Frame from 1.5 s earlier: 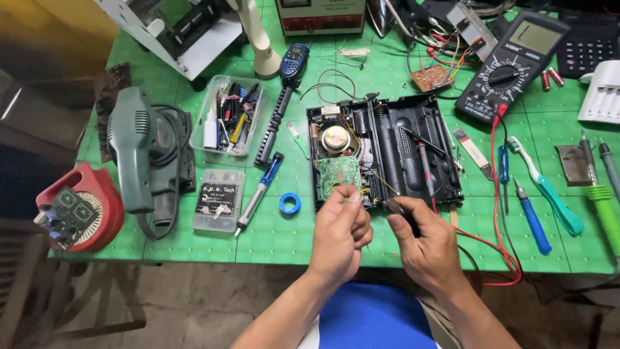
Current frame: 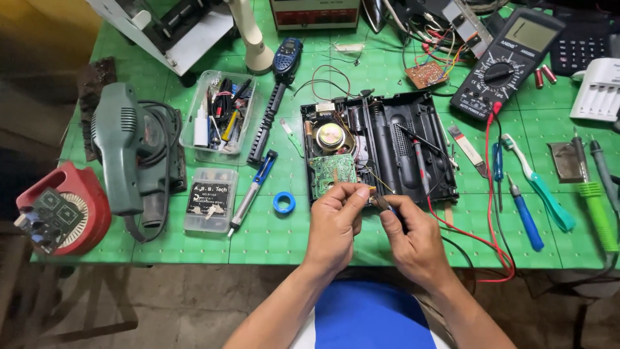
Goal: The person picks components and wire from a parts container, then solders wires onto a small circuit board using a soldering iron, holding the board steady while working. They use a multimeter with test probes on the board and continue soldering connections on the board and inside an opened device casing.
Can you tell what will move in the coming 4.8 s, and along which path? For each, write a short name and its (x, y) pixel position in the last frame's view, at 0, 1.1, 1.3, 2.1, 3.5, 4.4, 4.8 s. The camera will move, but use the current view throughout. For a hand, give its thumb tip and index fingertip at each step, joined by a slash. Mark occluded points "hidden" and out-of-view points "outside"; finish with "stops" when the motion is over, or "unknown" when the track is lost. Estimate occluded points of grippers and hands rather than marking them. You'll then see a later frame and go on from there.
short yellow wire: (371, 191) (379, 195) (376, 195) (373, 172) (364, 174) (372, 177) (372, 181)
blue-handled wire cutters: (391, 209) (393, 203) (402, 204) (387, 187) (422, 184) (392, 190) (392, 191)
left hand: (365, 191)/(370, 189) (374, 196)/(378, 193) (371, 194)/(377, 191) (368, 174)/(373, 173) (359, 177)/(367, 176) (368, 181)/(372, 180) (369, 185)/(374, 184)
right hand: (386, 209)/(377, 203) (393, 206)/(381, 205) (401, 206)/(389, 203) (384, 185)/(377, 179) (404, 183)/(400, 173) (386, 188)/(379, 182) (384, 192)/(381, 184)

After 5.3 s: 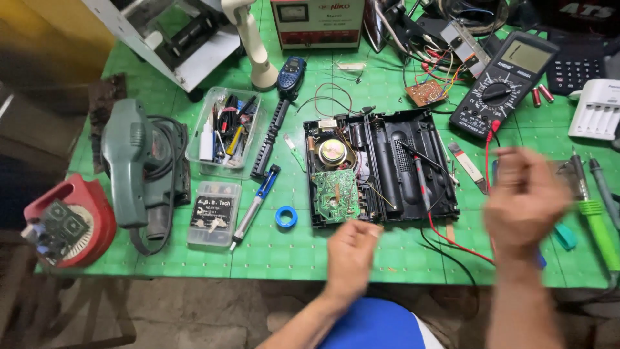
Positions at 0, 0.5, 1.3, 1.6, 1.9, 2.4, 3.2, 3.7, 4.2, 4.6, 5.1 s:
short yellow wire: (370, 206) (367, 215) (400, 246) (407, 236) (399, 277) (362, 204) (389, 215) (389, 227) (384, 245) (380, 247) (372, 238)
blue-handled wire cutters: (518, 176) (412, 239) (403, 256) (415, 249) (564, 178) (493, 206) (462, 201) stops
left hand: (378, 229)/(377, 235) (377, 214)/(376, 222) (396, 247)/(397, 252) (402, 244)/(407, 247) (397, 284)/(398, 287) (361, 211)/(372, 217) (385, 223)/(386, 227) (391, 232)/(399, 230) (390, 251)/(390, 250) (384, 250)/(383, 250) (373, 244)/(372, 238)
right hand: (514, 154)/(502, 151) (395, 225)/(394, 207) (403, 244)/(409, 231) (404, 237)/(417, 224) (563, 168)/(555, 157) (481, 208)/(498, 211) (408, 225)/(409, 211) (418, 231)/(412, 226) (411, 247)/(415, 247) (404, 248)/(405, 249) (604, 230)/outside

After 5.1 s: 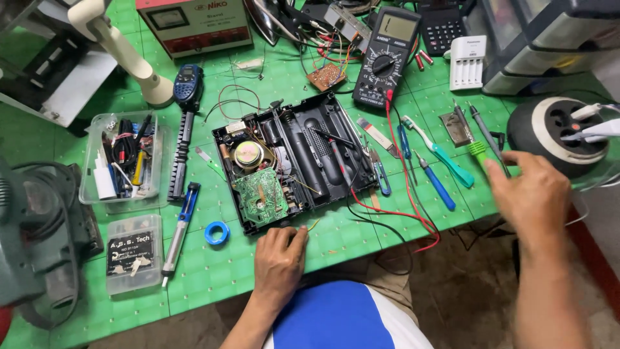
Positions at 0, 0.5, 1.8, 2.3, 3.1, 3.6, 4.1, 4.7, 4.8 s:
short yellow wire: (312, 226) (290, 236) stops
green-handled soldering iron: (478, 150) (477, 150) hidden (436, 182) (402, 180) (399, 184) (397, 191) stops
small green-handled knife: (210, 163) (210, 163) (210, 163) hidden hidden (263, 175) (332, 170) (334, 155) (333, 155)
left hand: (305, 233)/(303, 228) (311, 239)/(300, 236) (293, 270)/(284, 266) (215, 148)/(206, 162) (180, 175)/(180, 164) (262, 184)/(267, 185) (330, 177)/(329, 179) (331, 164)/(326, 176) (330, 163)/(324, 176)
right hand: (485, 163)/(500, 156) (483, 172)/(497, 169) unknown

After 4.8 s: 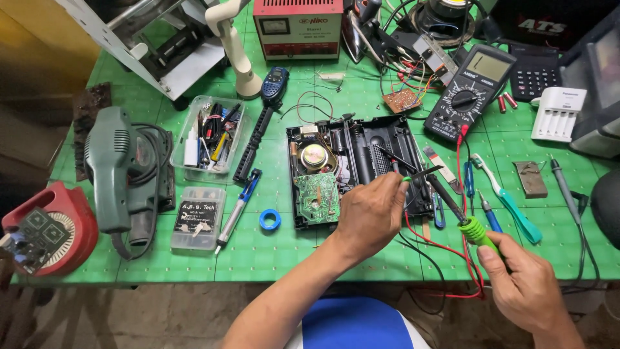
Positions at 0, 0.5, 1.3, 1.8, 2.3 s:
green-handled soldering iron: (472, 230) (478, 236) (474, 244) (480, 248) (475, 248)
small green-handled knife: (409, 177) (364, 168) (385, 181) (416, 196) (400, 199)
left hand: (404, 184)/(395, 195) (364, 176)/(364, 181) (384, 188)/(380, 195) (411, 203)/(407, 204) (397, 205)/(394, 205)
right hand: (486, 253)/(481, 236) (491, 257)/(482, 242) (492, 261)/(472, 256) (497, 263)/(477, 267) (494, 263)/(482, 262)

